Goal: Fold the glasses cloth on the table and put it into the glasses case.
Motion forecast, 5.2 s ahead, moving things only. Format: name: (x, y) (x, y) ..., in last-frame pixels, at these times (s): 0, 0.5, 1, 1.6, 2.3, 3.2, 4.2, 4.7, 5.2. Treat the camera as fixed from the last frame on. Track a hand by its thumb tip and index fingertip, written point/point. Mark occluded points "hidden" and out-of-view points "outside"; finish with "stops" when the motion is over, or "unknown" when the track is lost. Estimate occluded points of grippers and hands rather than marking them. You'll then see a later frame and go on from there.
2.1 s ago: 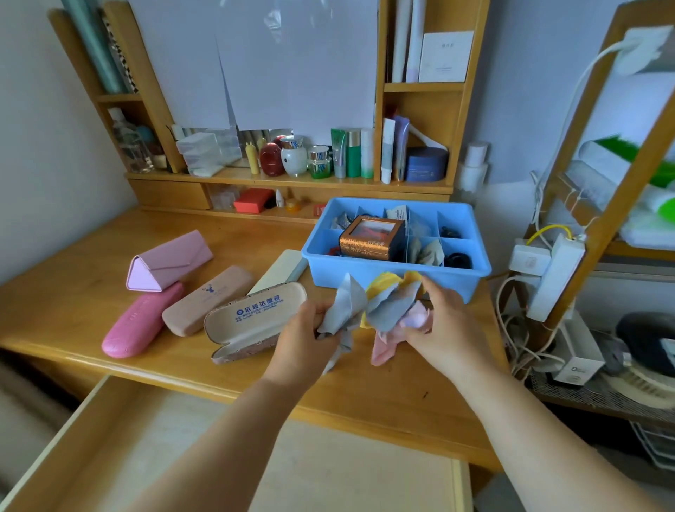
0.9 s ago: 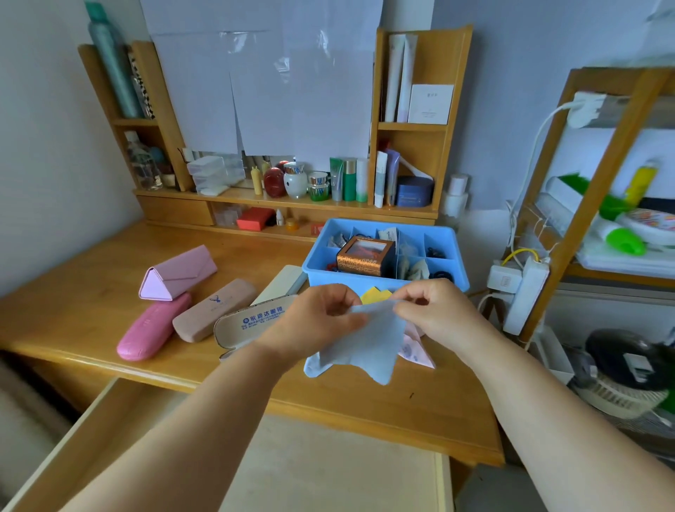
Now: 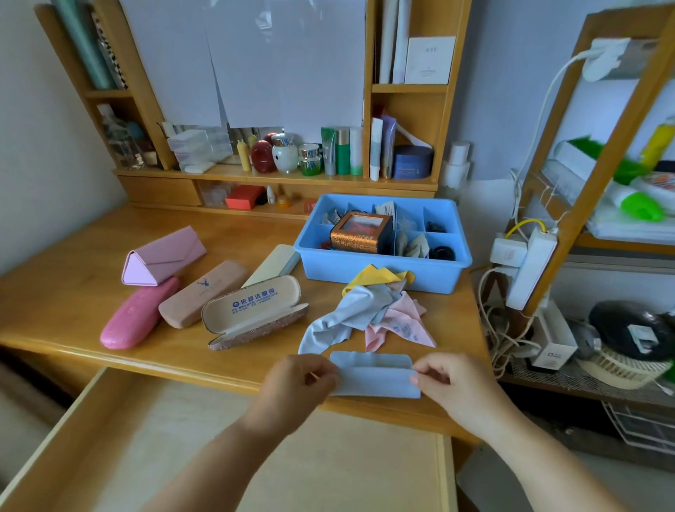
plain blue glasses cloth: (373, 377) (371, 377) (368, 387) (380, 368) (442, 369) (456, 371) stops
pale blue glasses cloth: (335, 322) (335, 322) (335, 322) (335, 322) (346, 313) (306, 364) (339, 369) (331, 391) (326, 380)
left hand: (333, 375)/(337, 385) (337, 356)/(335, 356) (333, 377)/(323, 363) (368, 393)/(365, 347) (325, 332)/(338, 311) (291, 328)/(303, 320) (279, 337)/(299, 353) (273, 345)/(267, 369) (311, 355)/(327, 375)
right hand: (407, 377)/(409, 387) (403, 359)/(403, 362) (408, 369)/(411, 361) (375, 368)/(394, 347) (449, 351)/(451, 334) (331, 378)/(311, 335) (379, 360)/(364, 361) (370, 337)/(360, 344) (321, 373)/(322, 370)

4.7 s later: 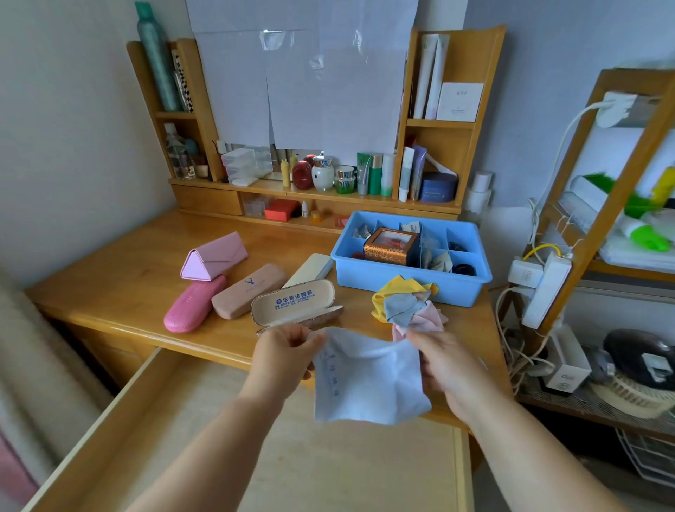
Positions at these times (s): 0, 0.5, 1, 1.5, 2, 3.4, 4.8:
pale blue glasses cloth: (368, 377) (369, 362) (351, 380) (367, 376) (357, 373) (365, 356) hidden
blue printed glasses cloth: (402, 308) (402, 308) (402, 308) (402, 308) (402, 308) (402, 308) (399, 360)
left hand: (320, 334)/(314, 354) (356, 341)/(370, 358) (349, 340)/(352, 361) (332, 360)/(325, 364) (335, 356)/(337, 359) (340, 344)/(341, 334) (397, 319)/(406, 313)
right hand: (403, 332)/(393, 339) (366, 355)/(366, 354) (373, 355)/(378, 313) (381, 338)/(380, 355) (388, 339)/(386, 355) (382, 338)/(385, 335) (408, 304)/(405, 312)

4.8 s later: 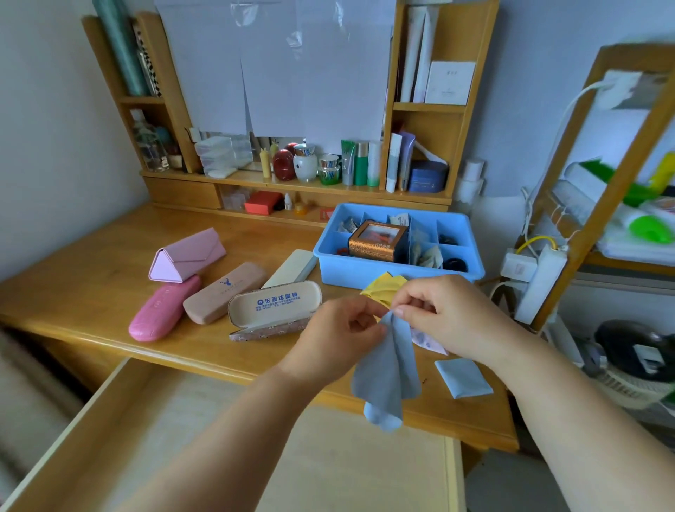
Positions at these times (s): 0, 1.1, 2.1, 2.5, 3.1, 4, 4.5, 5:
blue printed glasses cloth: (386, 369) (398, 386) (393, 399) (381, 419) (386, 451) (474, 372) (467, 379) (467, 379)
pink printed glasses cloth: (427, 341) (427, 341) (427, 341) (427, 341) (427, 341) (427, 341) (418, 322) (399, 329)
left hand: (383, 325)/(392, 318) (354, 390)/(360, 394) (362, 403)/(362, 406) (365, 405)/(354, 417) (375, 412)/(377, 390) (454, 393)/(467, 389) (390, 301)/(394, 303) (345, 272)/(354, 273)
right hand: (394, 308)/(391, 318) (430, 386)/(431, 400) (407, 427)/(418, 428) (386, 402)/(391, 424) (385, 419)/(380, 436) (482, 392)/(469, 390) (425, 326)/(419, 310) (398, 307)/(419, 312)

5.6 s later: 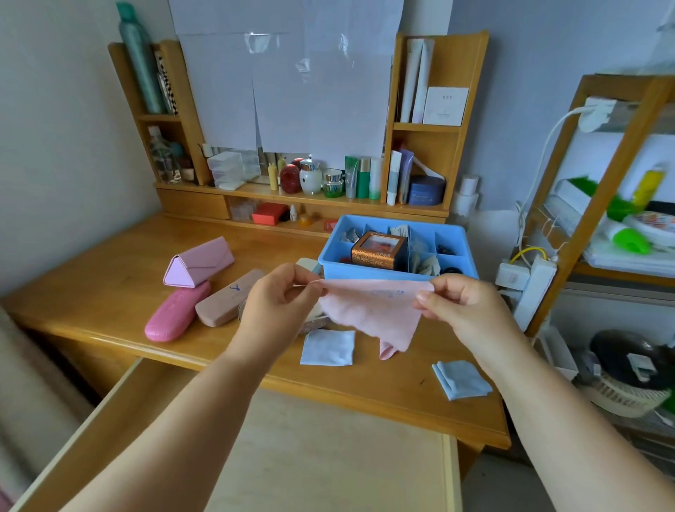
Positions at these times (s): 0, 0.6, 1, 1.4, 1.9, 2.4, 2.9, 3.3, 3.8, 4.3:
pink printed glasses cloth: (374, 307) (368, 357) (366, 358) (362, 355) (359, 347) (357, 342) (345, 420) (344, 417) (336, 343) (331, 347)
left hand: (317, 283)/(320, 288) (325, 334)/(329, 341) (337, 344)/(338, 337) (328, 384)/(330, 385) (318, 309)/(315, 324) (368, 359)/(373, 360) (356, 400)/(353, 409) (353, 401)/(341, 405) (304, 353)/(315, 353) (299, 373)/(314, 367)
right hand: (417, 293)/(411, 291) (406, 340)/(409, 354) (392, 356)/(395, 345) (406, 401)/(404, 397) (393, 323)/(393, 336) (356, 331)/(351, 347) (353, 396)/(364, 409) (353, 395)/(362, 396) (363, 346)/(353, 351) (361, 352)/(342, 355)

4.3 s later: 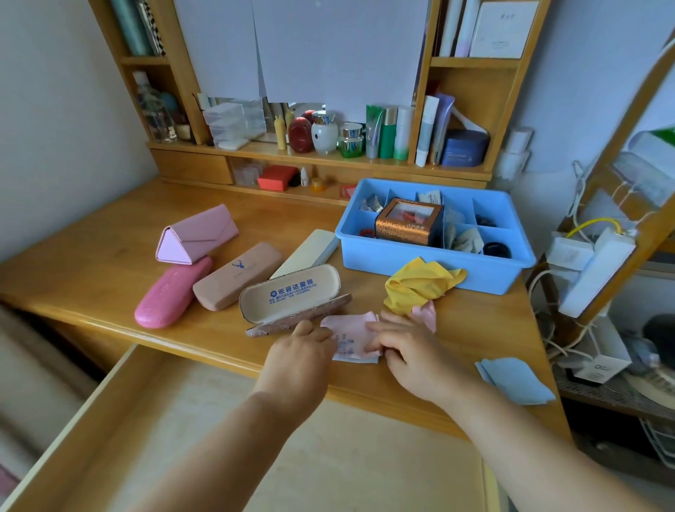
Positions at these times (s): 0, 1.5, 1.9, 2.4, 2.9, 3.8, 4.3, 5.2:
plain pink glasses cloth: (424, 316) (446, 363) (456, 394) (437, 375) (430, 374) (419, 355) (427, 350) outside
left hand: (315, 369)/(332, 362) (438, 302)/(457, 309) (393, 362)/(398, 377) (366, 315)/(367, 324) (365, 406)/(373, 407) (391, 367)/(389, 353) (371, 324)/(375, 328) (372, 467)/(369, 505)
right hand: (389, 346)/(365, 348) (445, 296)/(445, 303) (479, 310)/(471, 317) (490, 307)/(486, 317) (489, 407)/(486, 420) (443, 391)/(447, 373) (471, 331)/(470, 335) (375, 475)/(348, 460)

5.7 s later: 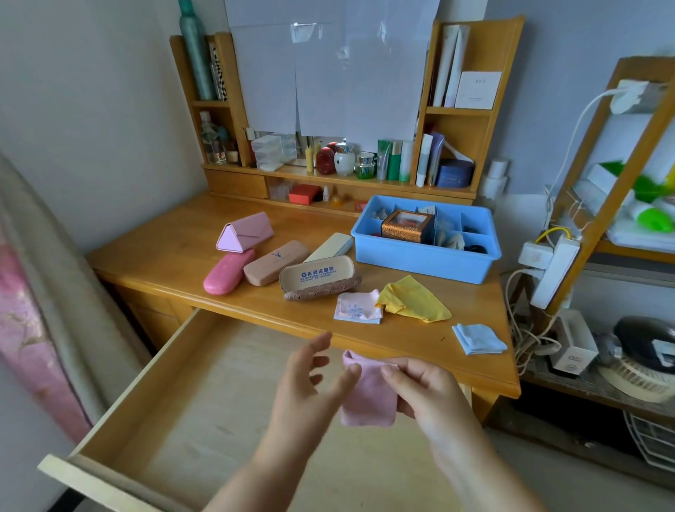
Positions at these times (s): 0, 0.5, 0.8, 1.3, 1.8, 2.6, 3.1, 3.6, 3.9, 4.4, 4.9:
pale blue glasses cloth: hidden hidden hidden (349, 310) (361, 412) (365, 402) (359, 312) (354, 306) stops
pink printed glasses cloth: (359, 306) (359, 306) (359, 306) (353, 301) (359, 359) (359, 357) hidden hidden hidden hidden hidden
plain pink glasses cloth: (369, 392) (372, 400) (399, 378) (404, 374) hidden hidden hidden hidden hidden hidden hidden
yellow glasses cloth: (412, 300) (412, 300) (412, 300) (412, 300) (412, 300) (412, 300) (399, 299) (401, 321) (393, 355) (374, 382) (385, 378)
left hand: (355, 362)/(348, 343) (364, 356)/(364, 380) (361, 332)/(366, 328) (338, 303)/(343, 317) (357, 375)/(374, 381) (357, 392)/(350, 377) (338, 304)/(348, 301) (384, 305)/(371, 276) (375, 336)/(392, 318) (366, 320)/(357, 355) (353, 336)/(363, 343)
right hand: (382, 369)/(366, 363) (378, 372)/(350, 367) (404, 361)/(395, 370) (416, 362)/(403, 356) (354, 366)/(330, 379) (373, 385)/(355, 370) (399, 303)/(403, 291) (406, 280)/(397, 275) (395, 307)/(399, 330) (398, 322)/(376, 338) (417, 355)/(422, 352)

